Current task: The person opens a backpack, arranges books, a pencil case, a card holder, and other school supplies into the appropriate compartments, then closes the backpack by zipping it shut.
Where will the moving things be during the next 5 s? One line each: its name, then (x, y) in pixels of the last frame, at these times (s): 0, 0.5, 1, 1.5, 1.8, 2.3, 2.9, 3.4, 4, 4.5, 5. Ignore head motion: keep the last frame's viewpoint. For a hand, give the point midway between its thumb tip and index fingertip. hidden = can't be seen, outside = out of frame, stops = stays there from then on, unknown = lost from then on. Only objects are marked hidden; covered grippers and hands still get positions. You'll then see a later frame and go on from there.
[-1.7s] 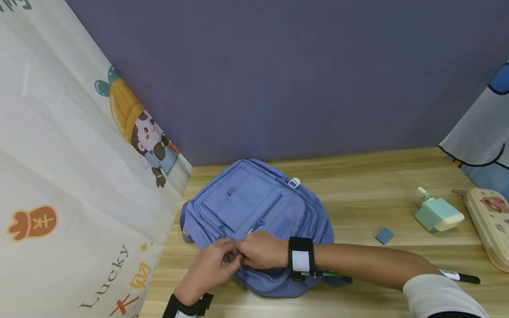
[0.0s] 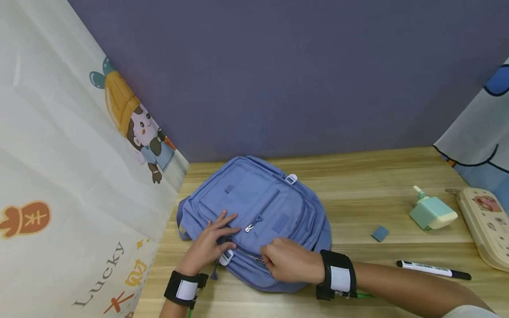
left hand: (239, 240) (255, 259) (255, 256) (253, 256) (245, 256) (243, 257) (280, 250) (276, 247) (275, 248) stops
right hand: (272, 267) (265, 267) (263, 262) (266, 261) (280, 261) (303, 248) (307, 236) (320, 214) (319, 197) (305, 184) (287, 175)

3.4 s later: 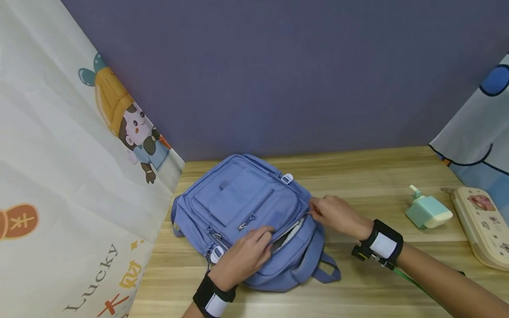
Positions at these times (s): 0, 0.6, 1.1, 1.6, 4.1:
cream pencil case: (483, 226) (483, 226) (483, 226) (483, 226) (465, 189)
left hand: (272, 248) (271, 249) (271, 251) (272, 252) (247, 218)
right hand: (316, 214) (316, 196) (301, 184) (284, 174) (467, 167)

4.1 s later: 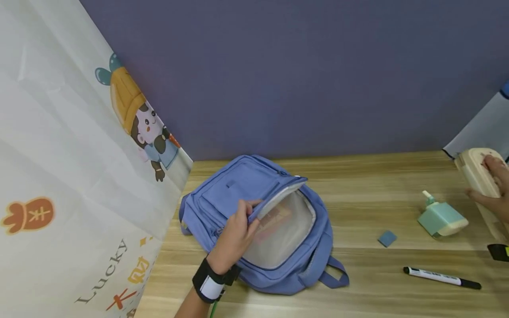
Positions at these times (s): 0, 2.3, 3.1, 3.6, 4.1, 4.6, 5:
blue backpack: (256, 222) (265, 215) (254, 221) (253, 221) (252, 221) (255, 221) (258, 220)
cream pencil case: (486, 191) hidden (266, 219) stops
mint green pencil sharpener: (442, 219) (442, 219) (442, 219) (431, 213) (351, 190) (277, 199) (273, 198)
left hand: (255, 217) (258, 195) (255, 205) (255, 205) (250, 202) stops
right hand: (487, 170) (257, 223) (431, 189) (430, 209) (352, 195) (277, 205) (275, 195)

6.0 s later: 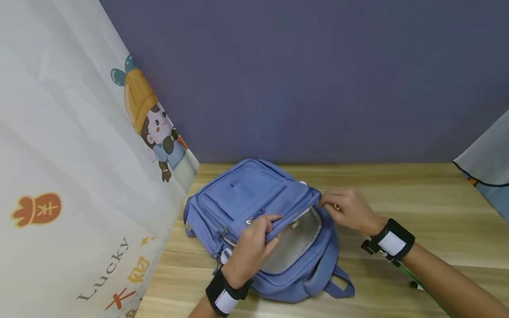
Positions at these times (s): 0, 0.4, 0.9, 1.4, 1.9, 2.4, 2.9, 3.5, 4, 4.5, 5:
left hand: (275, 236) (284, 263) (273, 220) unknown
right hand: (324, 205) (322, 194) (293, 177) (286, 184) (293, 185) (306, 194) (327, 211) (334, 243) (318, 265) (313, 273) (302, 272)

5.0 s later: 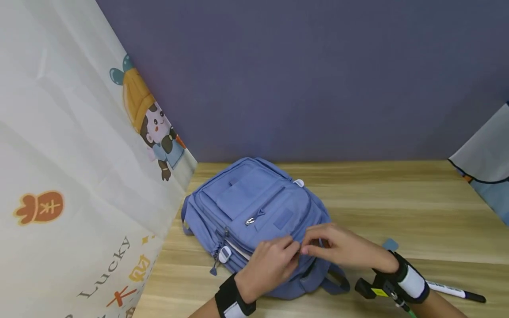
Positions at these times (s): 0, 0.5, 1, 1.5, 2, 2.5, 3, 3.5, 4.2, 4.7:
left hand: (299, 259) (292, 263) (276, 269) (272, 271) (249, 268) (226, 251) (213, 238) (212, 236) (220, 232) (228, 238)
right hand: (304, 257) (302, 250) (297, 254) (282, 265) (284, 264) (285, 266) (285, 267) (286, 268) (283, 261) (271, 249)

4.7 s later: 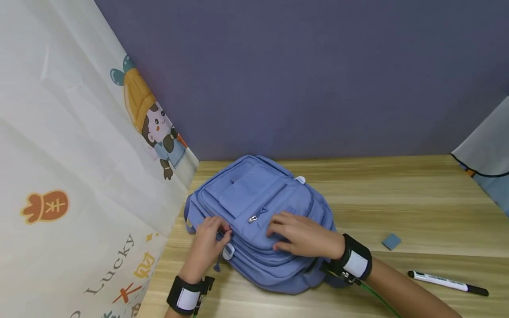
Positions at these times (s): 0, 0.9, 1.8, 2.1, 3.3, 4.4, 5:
left hand: (230, 234) (249, 257) (245, 245) (245, 245) (281, 246) (284, 236) (285, 235)
right hand: (273, 245) (271, 247) (252, 249) (270, 255) (300, 237) (305, 181) (291, 175)

